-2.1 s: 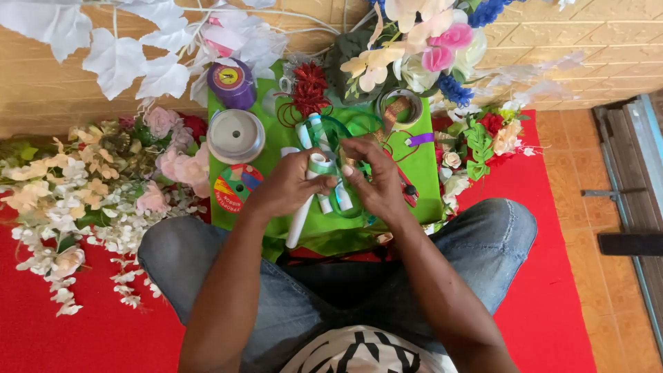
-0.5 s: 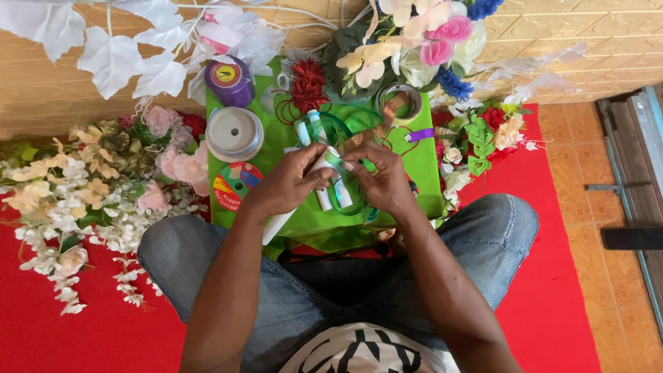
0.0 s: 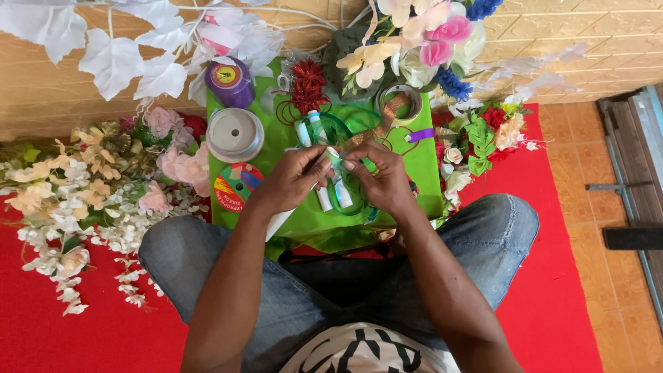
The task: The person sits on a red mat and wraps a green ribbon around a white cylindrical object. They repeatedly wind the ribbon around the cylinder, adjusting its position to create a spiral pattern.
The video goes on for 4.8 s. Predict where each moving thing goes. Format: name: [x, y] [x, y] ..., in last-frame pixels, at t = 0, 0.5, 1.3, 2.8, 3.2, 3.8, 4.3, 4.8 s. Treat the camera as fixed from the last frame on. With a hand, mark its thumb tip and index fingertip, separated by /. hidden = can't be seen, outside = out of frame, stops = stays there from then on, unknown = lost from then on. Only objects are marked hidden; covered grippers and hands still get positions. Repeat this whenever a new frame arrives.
white cylindrical tube: [297, 197] [300, 197] [310, 202] [322, 194] [322, 198] [323, 198] [322, 191] [320, 193]
left hand: [330, 162]/[340, 151] [328, 160]/[332, 153] [332, 161]/[338, 155] [337, 153]/[347, 153] [340, 155]/[344, 160] [344, 159]/[344, 155] [344, 158]/[347, 153] [335, 152]/[342, 154]
right hand: [346, 162]/[344, 162] [346, 160]/[343, 156] [345, 161]/[343, 153] [343, 161]/[343, 147] [348, 158]/[348, 146] stops

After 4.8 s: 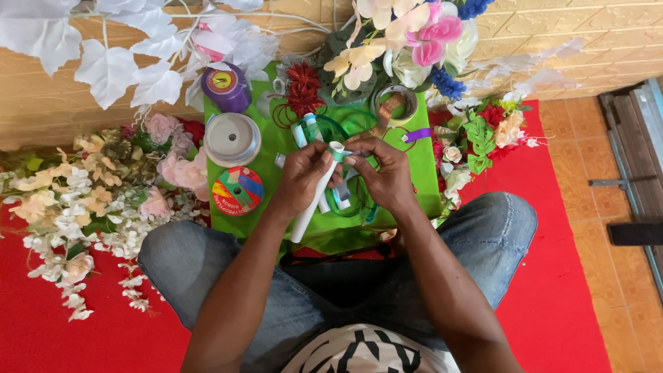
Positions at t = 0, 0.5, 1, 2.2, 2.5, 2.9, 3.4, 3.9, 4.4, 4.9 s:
left hand: [329, 154]/[337, 155] [318, 147]/[331, 146] [327, 157]/[331, 153] [334, 156]/[336, 156] [332, 153]/[339, 153] [333, 154]/[340, 153] [336, 159]/[335, 157] [330, 156]/[326, 147] [332, 158]/[333, 156] [327, 153]/[335, 153]

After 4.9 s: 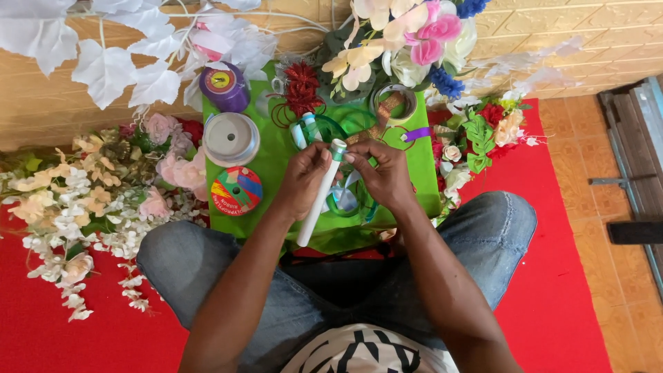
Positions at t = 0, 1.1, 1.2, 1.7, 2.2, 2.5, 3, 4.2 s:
white cylindrical tube: [320, 195] [273, 170] [265, 166] [242, 163] [60, 299] outside [54, 195] [170, 270]
green gold-edged ribbon: [341, 154] [320, 148] [320, 149] [293, 130] [195, 166] [168, 173] [194, 104] [315, 194]
silver satin ribbon: [346, 196] [324, 169] [322, 172] [280, 98] [148, 107] [86, 124] [121, 88] [223, 220]
left hand: [326, 152]/[334, 153] [263, 124]/[272, 128] [258, 118]/[267, 123] [208, 104]/[240, 88] outside unknown
right hand: [347, 154]/[344, 155] [338, 167]/[337, 158] [333, 173]/[331, 162] [322, 161]/[331, 163] [322, 129]/[319, 105] [318, 102]/[318, 91] [349, 114]/[349, 89] [367, 123]/[363, 129]

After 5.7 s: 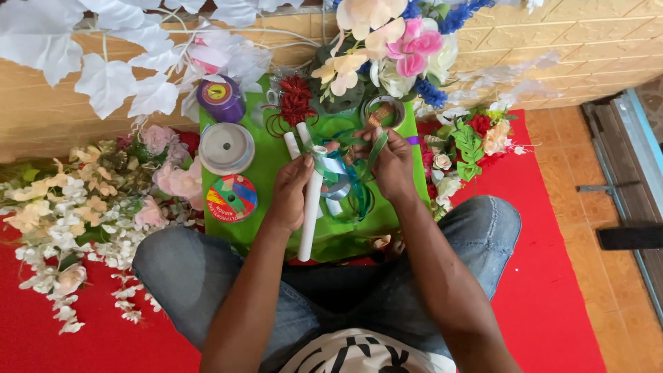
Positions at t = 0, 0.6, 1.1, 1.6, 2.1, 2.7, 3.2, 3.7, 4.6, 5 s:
white cylindrical tube: [311, 205] [301, 205] [288, 200] [256, 173] [233, 157] [239, 153] [244, 164] [294, 199] [311, 207] [308, 209]
green gold-edged ribbon: [363, 166] [363, 163] [360, 166] [394, 123] [366, 98] [358, 152] [377, 198] [369, 255] [328, 173] [327, 172]
silver satin ribbon: [335, 176] [328, 179] [324, 181] [305, 146] [282, 114] [278, 131] [283, 132] [330, 170] [336, 194] [334, 199]
left hand: [313, 154]/[324, 157] [292, 157]/[306, 159] [280, 154]/[291, 139] [226, 115]/[242, 111] [174, 94]/[208, 96] [171, 98]/[207, 94] [196, 113]/[217, 98] [290, 150]/[306, 149] [319, 170]/[323, 170] [320, 171]/[322, 172]
right hand: [378, 129]/[366, 140] [385, 128]/[372, 140] [394, 123]/[378, 134] [459, 72]/[446, 80] [533, 36]/[500, 40] [473, 129]/[464, 134] [508, 176]/[491, 180] [424, 257]/[415, 202] [331, 182]/[334, 166] [331, 179]/[329, 173]

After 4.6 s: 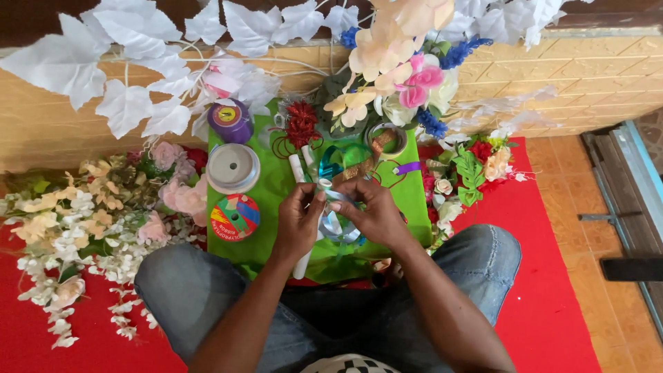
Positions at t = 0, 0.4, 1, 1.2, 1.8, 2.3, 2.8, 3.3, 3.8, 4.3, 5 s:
silver satin ribbon: [337, 218] [334, 223] [339, 225] [339, 225] [340, 227] [339, 227] [339, 226] [338, 227] [340, 228] stops
right hand: [332, 207]/[336, 191] [332, 203]/[330, 197] [339, 194]/[334, 193] [341, 193]/[336, 193] [336, 195]/[333, 185] [337, 198]/[333, 193] [336, 197]/[331, 194] [335, 197]/[331, 194] [335, 199]/[331, 194] [333, 200]/[330, 195] [329, 201]/[328, 194]

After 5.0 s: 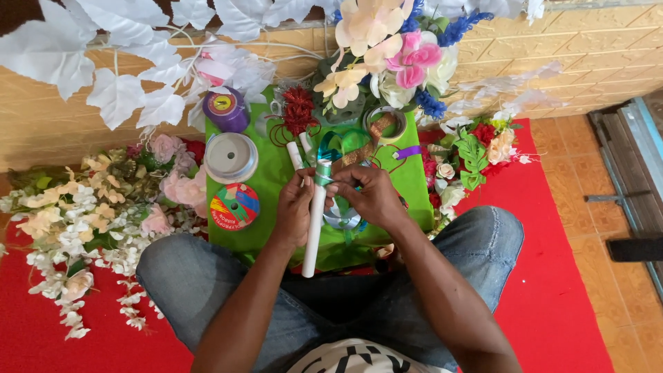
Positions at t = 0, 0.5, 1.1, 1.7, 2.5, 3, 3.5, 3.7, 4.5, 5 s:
white cylindrical tube: [316, 220] [315, 216] [311, 208] [313, 215] [314, 216] [320, 212] [317, 213] [315, 212] [311, 210] [305, 206]
left hand: [309, 179]/[318, 174] [316, 182]/[318, 178] [315, 179]/[313, 172] [311, 180]/[315, 177] [313, 180]/[319, 181] [318, 180]/[321, 178] [325, 182]/[325, 179] [321, 181]/[320, 178] [308, 177]/[312, 174] [302, 173]/[306, 170]

